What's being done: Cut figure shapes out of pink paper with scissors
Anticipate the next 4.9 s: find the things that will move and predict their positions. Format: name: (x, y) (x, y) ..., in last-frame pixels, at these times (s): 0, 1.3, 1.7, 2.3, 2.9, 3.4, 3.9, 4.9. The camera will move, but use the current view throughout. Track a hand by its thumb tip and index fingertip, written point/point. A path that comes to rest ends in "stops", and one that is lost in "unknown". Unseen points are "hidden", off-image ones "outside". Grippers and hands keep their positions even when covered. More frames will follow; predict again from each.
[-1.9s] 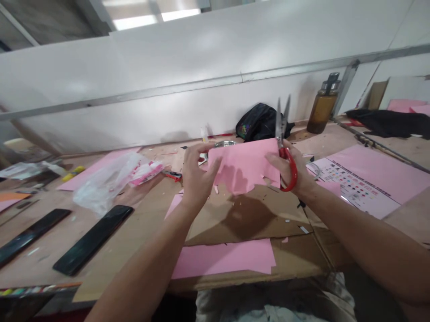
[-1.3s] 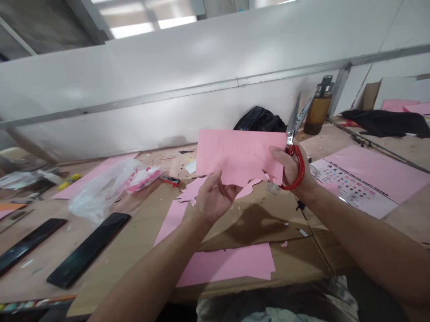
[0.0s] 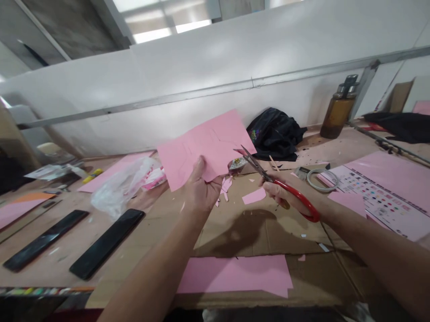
pink paper sheet with pencil outline: (206, 148) (221, 154) (221, 155) (220, 156) (219, 155) (219, 155) (219, 155) (225, 156)
left hand: (196, 153)/(201, 145) (218, 162)/(222, 152) (218, 162)/(221, 151) (217, 162)/(218, 152) (216, 162)/(218, 153) (216, 161)/(214, 151) (216, 160)/(213, 149) (221, 162)/(218, 151)

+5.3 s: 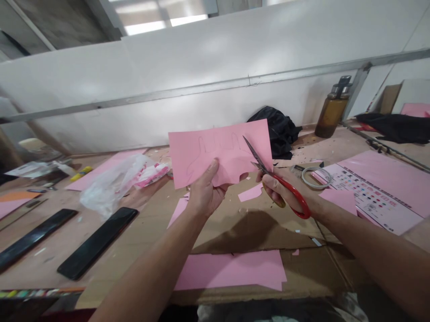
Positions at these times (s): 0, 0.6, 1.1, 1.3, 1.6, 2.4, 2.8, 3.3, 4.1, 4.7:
right hand: (259, 179)/(268, 191) (257, 180)/(265, 191) (256, 185)/(264, 191) stops

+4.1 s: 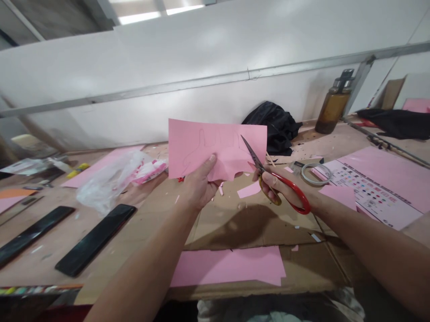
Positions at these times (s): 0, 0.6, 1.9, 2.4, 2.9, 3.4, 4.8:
right hand: (260, 177)/(259, 186) (259, 174)/(258, 184) (259, 174)/(261, 187) (259, 176)/(260, 186) (258, 176)/(266, 188) (258, 175)/(266, 188) (257, 178)/(268, 191)

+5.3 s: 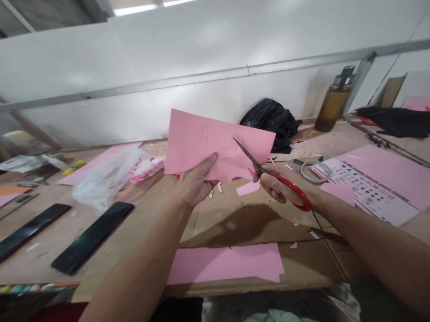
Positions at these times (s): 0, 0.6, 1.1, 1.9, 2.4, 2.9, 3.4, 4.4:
pink paper sheet with pencil outline: (218, 148) (221, 150) (223, 152) (225, 152) (223, 151) (222, 150) (222, 152) (227, 155)
left hand: (216, 154)/(216, 143) (217, 154)/(216, 144) (220, 155)/(221, 147) (222, 156)/(221, 151) (221, 156)/(221, 147) (222, 154)/(217, 146) (220, 155)/(220, 149) (226, 160)/(224, 153)
right hand: (257, 175)/(266, 187) (255, 177)/(271, 188) (254, 178)/(269, 188) (254, 178)/(270, 188) (254, 178)/(271, 188) (255, 178)/(270, 188) (259, 183)/(267, 191) (258, 186)/(261, 190)

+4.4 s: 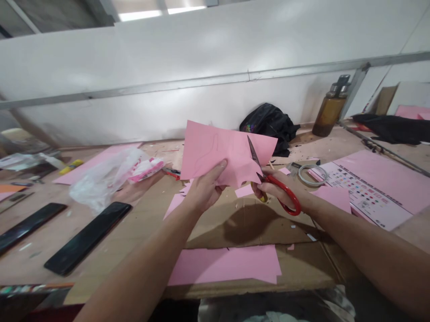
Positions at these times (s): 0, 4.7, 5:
pink paper sheet with pencil outline: (227, 157) (235, 164) (236, 164)
left hand: (226, 161)/(224, 155) (240, 174)/(247, 184) (242, 176)/(248, 185)
right hand: (257, 187)/(260, 192) (257, 178)/(271, 193) (260, 181)/(267, 190)

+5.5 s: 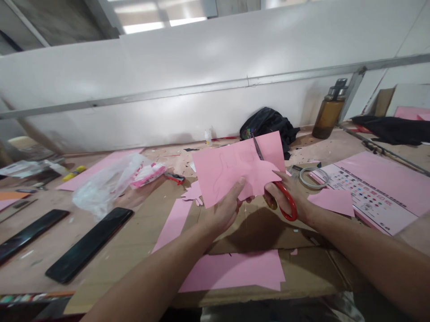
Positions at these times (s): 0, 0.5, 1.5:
left hand: (244, 179)/(250, 186) (246, 179)/(252, 188) (237, 196)/(240, 179)

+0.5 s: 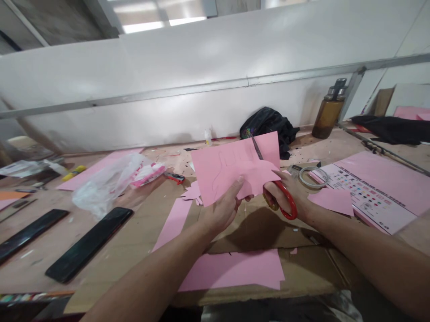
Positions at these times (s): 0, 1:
left hand: (245, 178)/(251, 187) (237, 196)/(240, 179)
right hand: (260, 178)/(269, 192) (263, 187)/(271, 192)

